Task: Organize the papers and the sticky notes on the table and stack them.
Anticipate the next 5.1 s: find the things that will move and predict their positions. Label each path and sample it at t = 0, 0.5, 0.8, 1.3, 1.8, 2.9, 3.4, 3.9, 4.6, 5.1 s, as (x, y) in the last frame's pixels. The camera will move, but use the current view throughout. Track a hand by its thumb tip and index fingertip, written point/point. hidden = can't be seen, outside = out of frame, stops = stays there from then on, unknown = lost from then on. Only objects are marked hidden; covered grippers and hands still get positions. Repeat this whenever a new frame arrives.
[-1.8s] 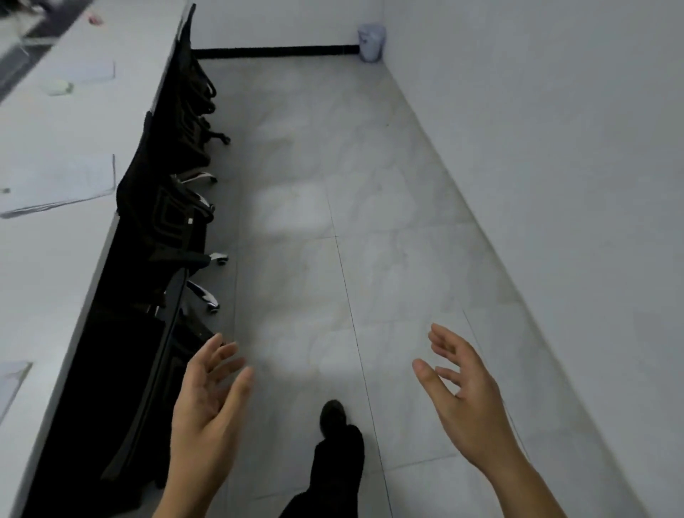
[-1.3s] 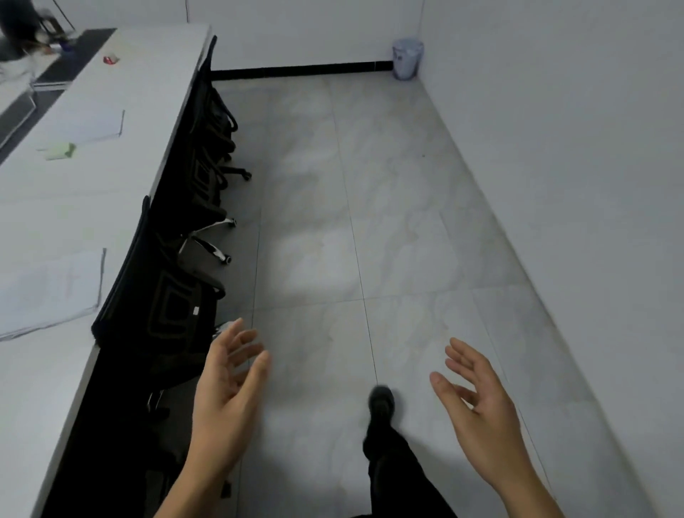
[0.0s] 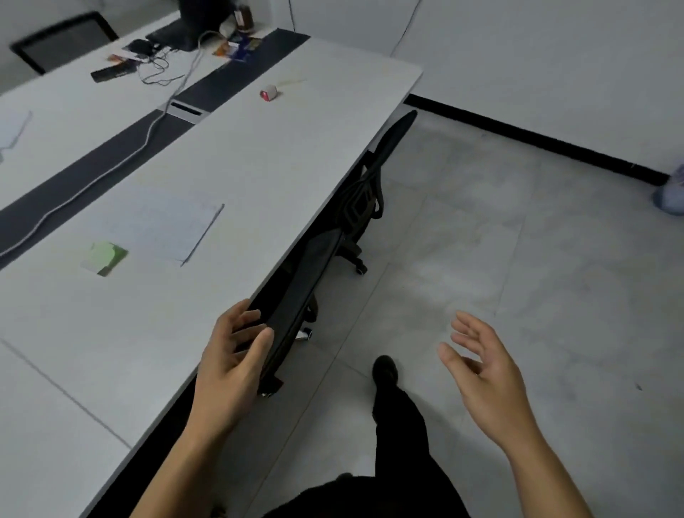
green sticky note pad: (104, 257) (104, 257) (104, 257) (108, 257) (122, 285) outside hidden hidden hidden hidden
handwritten word sheets with paper clip: (160, 222) (160, 222) (160, 222) (155, 228) (171, 243) (158, 430) outside hidden hidden hidden
left hand: (265, 331)/(251, 299) (166, 263)/(137, 255) (122, 269)/(100, 261) (118, 259)/(104, 258) (132, 276)/(106, 287) outside unknown
right hand: (442, 347)/(455, 314) (285, 195)/(280, 177) (217, 212)/(214, 195) (188, 220)/(193, 206) (197, 240)/(198, 238) (212, 371)/(211, 381) outside unknown

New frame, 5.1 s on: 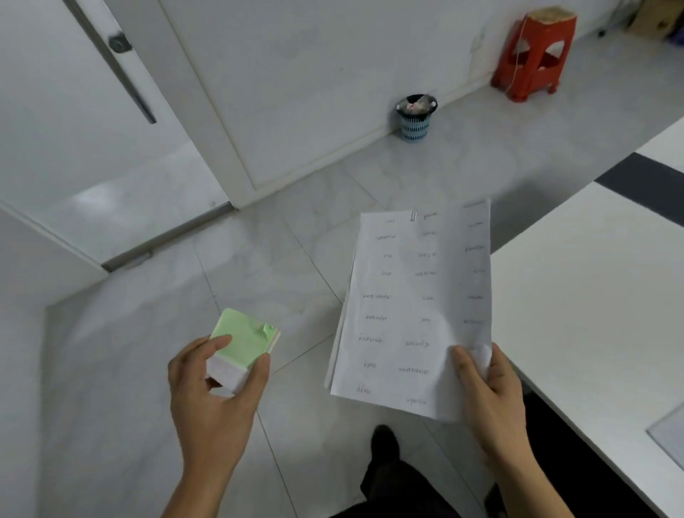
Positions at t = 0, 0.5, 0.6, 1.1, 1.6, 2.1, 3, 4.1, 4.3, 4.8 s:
green sticky note pad: (242, 347) (285, 157) (307, 122) (459, 60) (550, 20) outside outside outside stops
handwritten word sheets with paper clip: (417, 310) (394, 170) (405, 153) (526, 121) (608, 72) outside outside outside outside outside
left hand: (265, 362)/(233, 338) (301, 162)/(281, 148) (317, 125)/(304, 117) (466, 69)/(462, 51) (559, 20)/(553, 13) outside outside outside outside outside
right hand: (458, 347)/(454, 341) (414, 175)/(413, 171) (421, 152)/(420, 150) (531, 115)/(529, 117) (619, 59)/(614, 60) outside outside outside outside (650, 23)/(638, 28)

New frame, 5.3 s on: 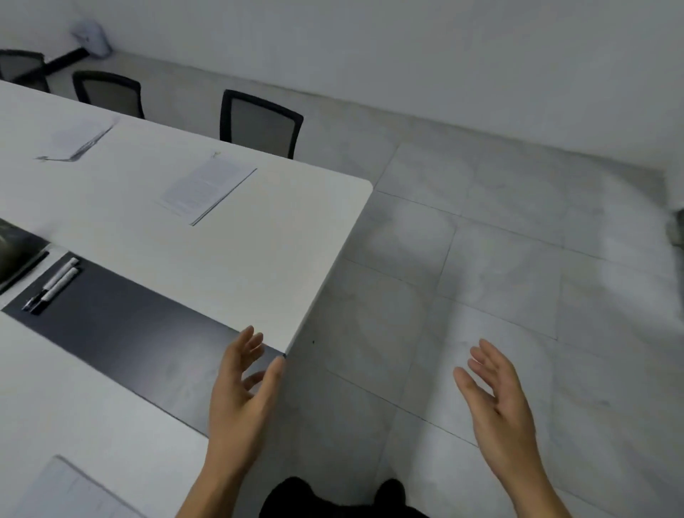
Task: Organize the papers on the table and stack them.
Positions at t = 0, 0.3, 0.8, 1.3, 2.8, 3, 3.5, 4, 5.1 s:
thick paper stack with green binder clip: (75, 140) (75, 140) (75, 140) (75, 140) (75, 140) (75, 140) (75, 140) (84, 143) (132, 156)
left hand: (280, 358)/(256, 325) (323, 253)/(299, 234) (382, 83)/(368, 72) (368, 27)/(350, 25) (163, 29)/(150, 31) (137, 46)/(125, 49) (93, 61)/(82, 64) (91, 57)/(82, 58) (212, 155)/(249, 152)
right hand: (458, 373)/(476, 339) (454, 256)/(466, 232) (474, 96)/(479, 84) (416, 28)/(414, 20) (150, 18)/(138, 15) (126, 31)/(113, 28) (70, 68)/(59, 73) (90, 119)/(82, 125) (132, 129)/(130, 136)

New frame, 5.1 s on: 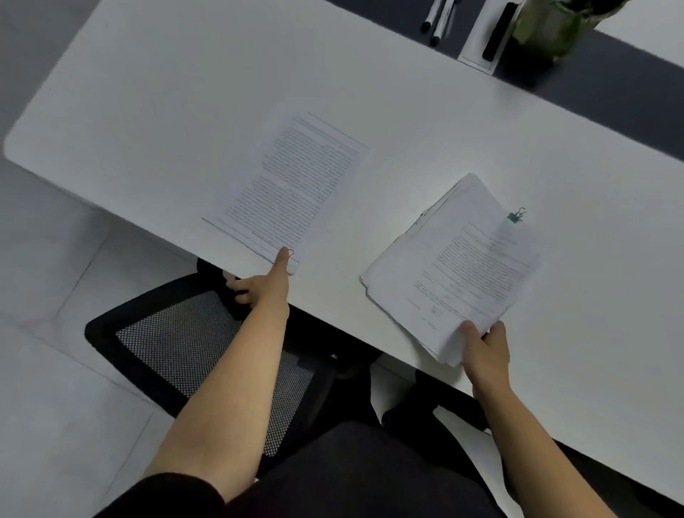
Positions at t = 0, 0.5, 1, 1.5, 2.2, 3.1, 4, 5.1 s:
thick paper stack with green binder clip: (454, 269) (480, 252) (489, 321) (212, 420) outside outside outside outside
printed document with yellow binder clip: (286, 190) (293, 255) (271, 457) outside outside outside outside outside
left hand: (287, 246)/(232, 284) (266, 325)/(264, 307) outside outside outside outside outside outside
right hand: (470, 324)/(475, 318) (505, 316)/(509, 304) (549, 420)/(556, 413) outside outside outside outside outside

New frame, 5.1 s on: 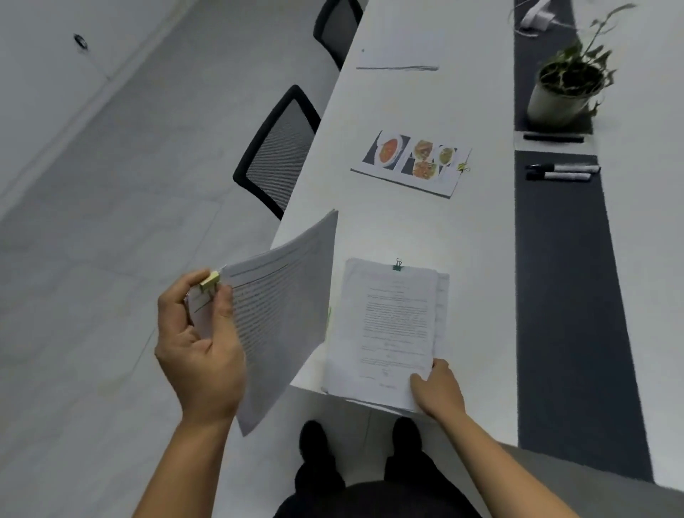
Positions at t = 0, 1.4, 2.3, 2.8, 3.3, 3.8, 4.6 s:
printed document with yellow binder clip: (276, 315) (372, 346) (381, 337) (385, 335) (387, 331) (387, 331) hidden
left hand: (226, 286)/(212, 274) (364, 270)/(360, 266) (357, 325)/(348, 308) (364, 335)/(353, 308) (280, 332)/(272, 307) (60, 381)/(38, 366) (43, 177)/(36, 160)
right hand: (415, 373)/(426, 365) (416, 354)/(407, 354) (423, 361)/(446, 348) (412, 363)/(441, 343) (389, 348)/(405, 322) (216, 319)/(220, 292) (135, 182)/(150, 163)

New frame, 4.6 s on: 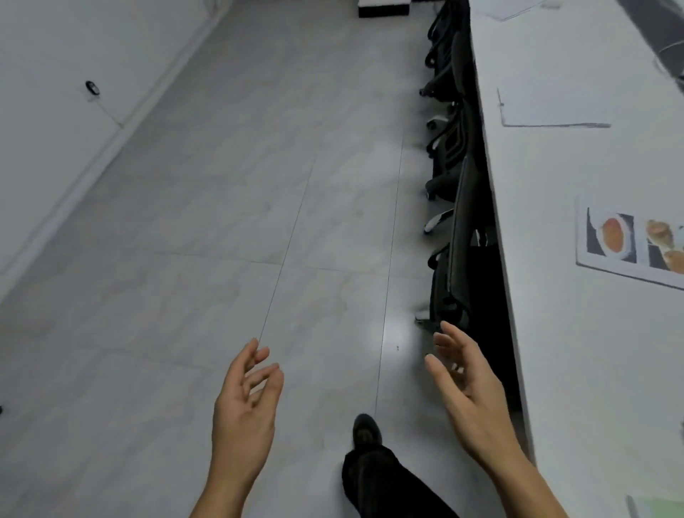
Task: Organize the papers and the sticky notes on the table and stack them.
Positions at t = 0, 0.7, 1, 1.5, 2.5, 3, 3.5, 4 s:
handwritten three-column sheets with paper clip: (508, 7) (508, 7) (508, 7) (508, 7) (508, 7) (505, 7) outside outside
sticky note pad with patterned white backing: (550, 4) (550, 4) (550, 4) (550, 4) (550, 4) (552, 3) outside outside
left hand: (277, 367)/(259, 337) (265, 88)/(258, 73) (320, 19)/(319, 8) outside outside (491, 7)/(477, 1) outside outside
right hand: (430, 360)/(439, 323) (338, 102)/(348, 85) (381, 48)/(395, 37) outside outside (546, 1)/(562, 5) outside/(524, 2) outside

